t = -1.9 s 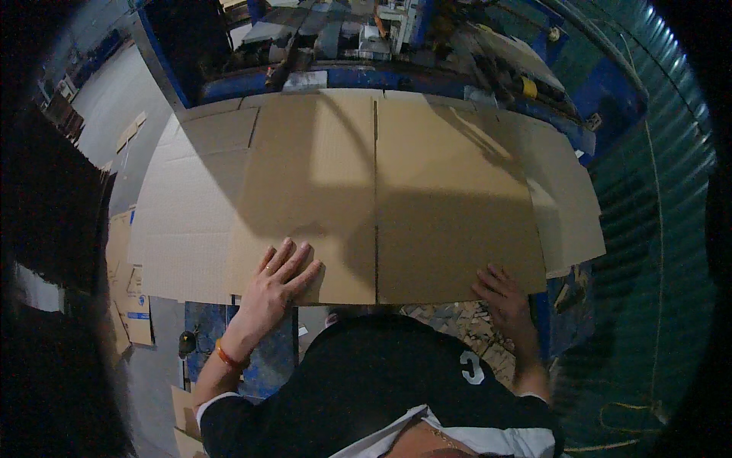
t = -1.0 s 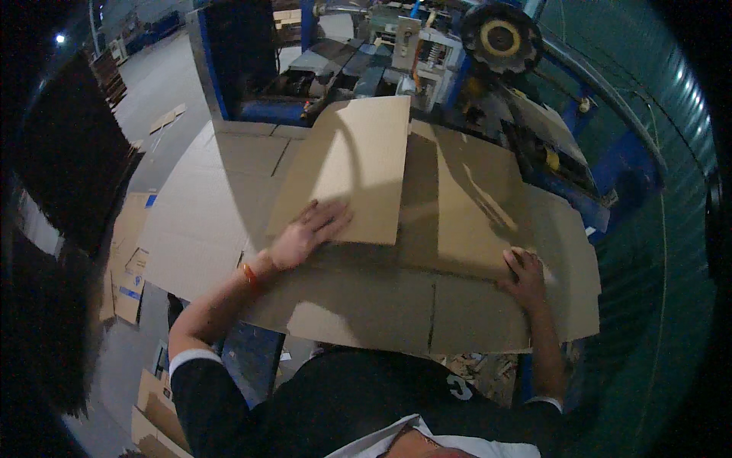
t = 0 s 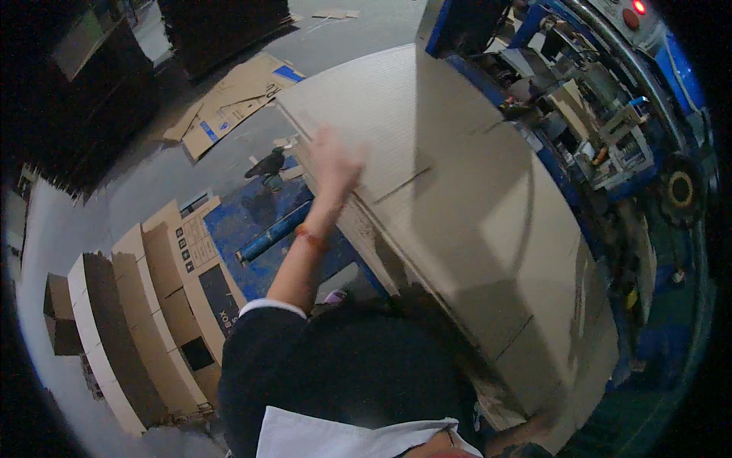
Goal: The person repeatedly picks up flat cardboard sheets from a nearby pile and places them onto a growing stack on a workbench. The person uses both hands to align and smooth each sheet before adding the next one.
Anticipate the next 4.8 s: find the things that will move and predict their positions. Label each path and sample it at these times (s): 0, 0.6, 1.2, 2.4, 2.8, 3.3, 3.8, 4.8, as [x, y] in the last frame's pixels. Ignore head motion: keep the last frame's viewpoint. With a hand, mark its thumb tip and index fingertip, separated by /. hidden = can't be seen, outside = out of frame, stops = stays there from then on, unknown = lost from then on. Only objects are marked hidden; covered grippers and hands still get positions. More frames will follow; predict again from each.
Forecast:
brown slotted cardboard sheet: [475, 223] [490, 228] [493, 273] [570, 192] hidden hidden hidden hidden
brown slotted cardboard sheet: hidden hidden hidden [501, 238] [486, 230] [504, 221] [498, 278] [563, 201]
left hand: [366, 147]/[332, 120] [332, 109]/[309, 91] [388, 216]/[422, 201] [502, 171]/[518, 131] [337, 146]/[299, 124] [326, 87]/[313, 80] [385, 232]/[410, 217] [516, 170]/[538, 148]
right hand: [563, 372]/[579, 367] [567, 425]/[574, 427] [504, 420]/[518, 407] [570, 328]/[594, 320] [534, 413]/[546, 418] [562, 430]/[570, 420] [492, 410]/[499, 396] [566, 294]/[588, 283]

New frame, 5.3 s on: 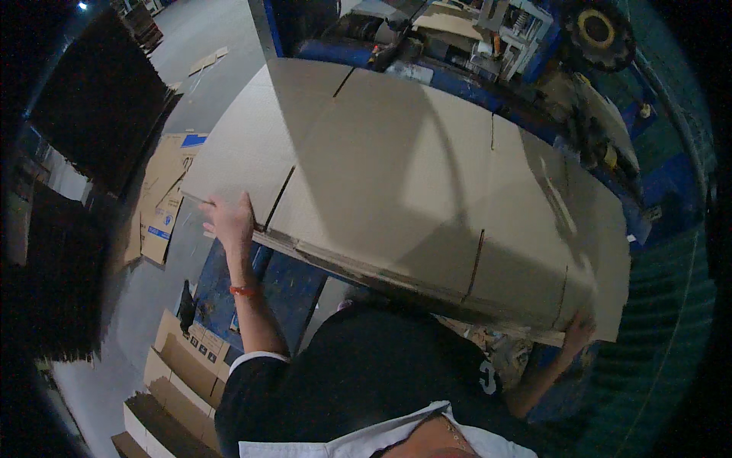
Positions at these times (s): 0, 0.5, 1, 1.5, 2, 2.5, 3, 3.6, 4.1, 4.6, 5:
brown slotted cardboard sheet: [417, 189] [435, 180] [441, 205] [456, 189] [467, 178] [462, 185] [468, 174] [477, 145] [519, 92] hidden hidden
brown slotted cardboard sheet: hidden hidden hidden hidden hidden hidden hidden [451, 230] [451, 230] [491, 209] [492, 215]
left hand: [242, 192]/[207, 194] [230, 170]/[201, 163] [263, 209]/[266, 188] [344, 228]/[373, 211] [358, 221]/[386, 201] [335, 104]/[329, 115] [372, 118]/[362, 106] [393, 178]/[401, 126] [357, 105]/[347, 69] [210, 180]/[192, 167] [199, 153]/[210, 147]
right hand: [575, 317]/[589, 314] [619, 320]/[627, 317] [552, 348]/[562, 337] [511, 311]/[510, 290] [523, 283]/[524, 264] [580, 223]/[575, 224] [573, 221]/[584, 214] [537, 263]/[550, 230] [566, 242]/[589, 233] [590, 307]/[600, 318] [631, 330]/[640, 325]

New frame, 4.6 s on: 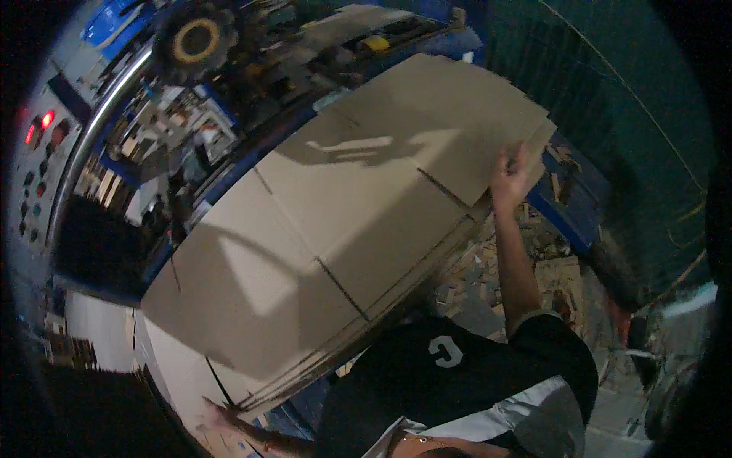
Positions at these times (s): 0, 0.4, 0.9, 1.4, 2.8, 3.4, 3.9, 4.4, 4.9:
brown slotted cardboard sheet: [332, 223] [301, 263] [314, 256] [300, 220] [291, 210] [246, 148] hidden hidden hidden
brown slotted cardboard sheet: hidden hidden hidden hidden hidden [322, 227] [339, 224] [291, 252] [326, 269]
left hand: [212, 404]/[195, 409] [183, 403]/[183, 393] [290, 368]/[288, 345] [258, 351]/[221, 317] [281, 330]/[243, 293] [218, 264]/[186, 245] [207, 389]/[194, 400] [157, 411]/[140, 412] [211, 423]/[203, 412]
right hand: [496, 149]/[517, 139] [542, 119]/[544, 101] [450, 273]/[432, 272] [425, 127]/[424, 122] [428, 224]/[403, 183] [368, 151]/[362, 119] [475, 163]/[498, 142] [500, 151]/[521, 139] [567, 165]/[572, 151]

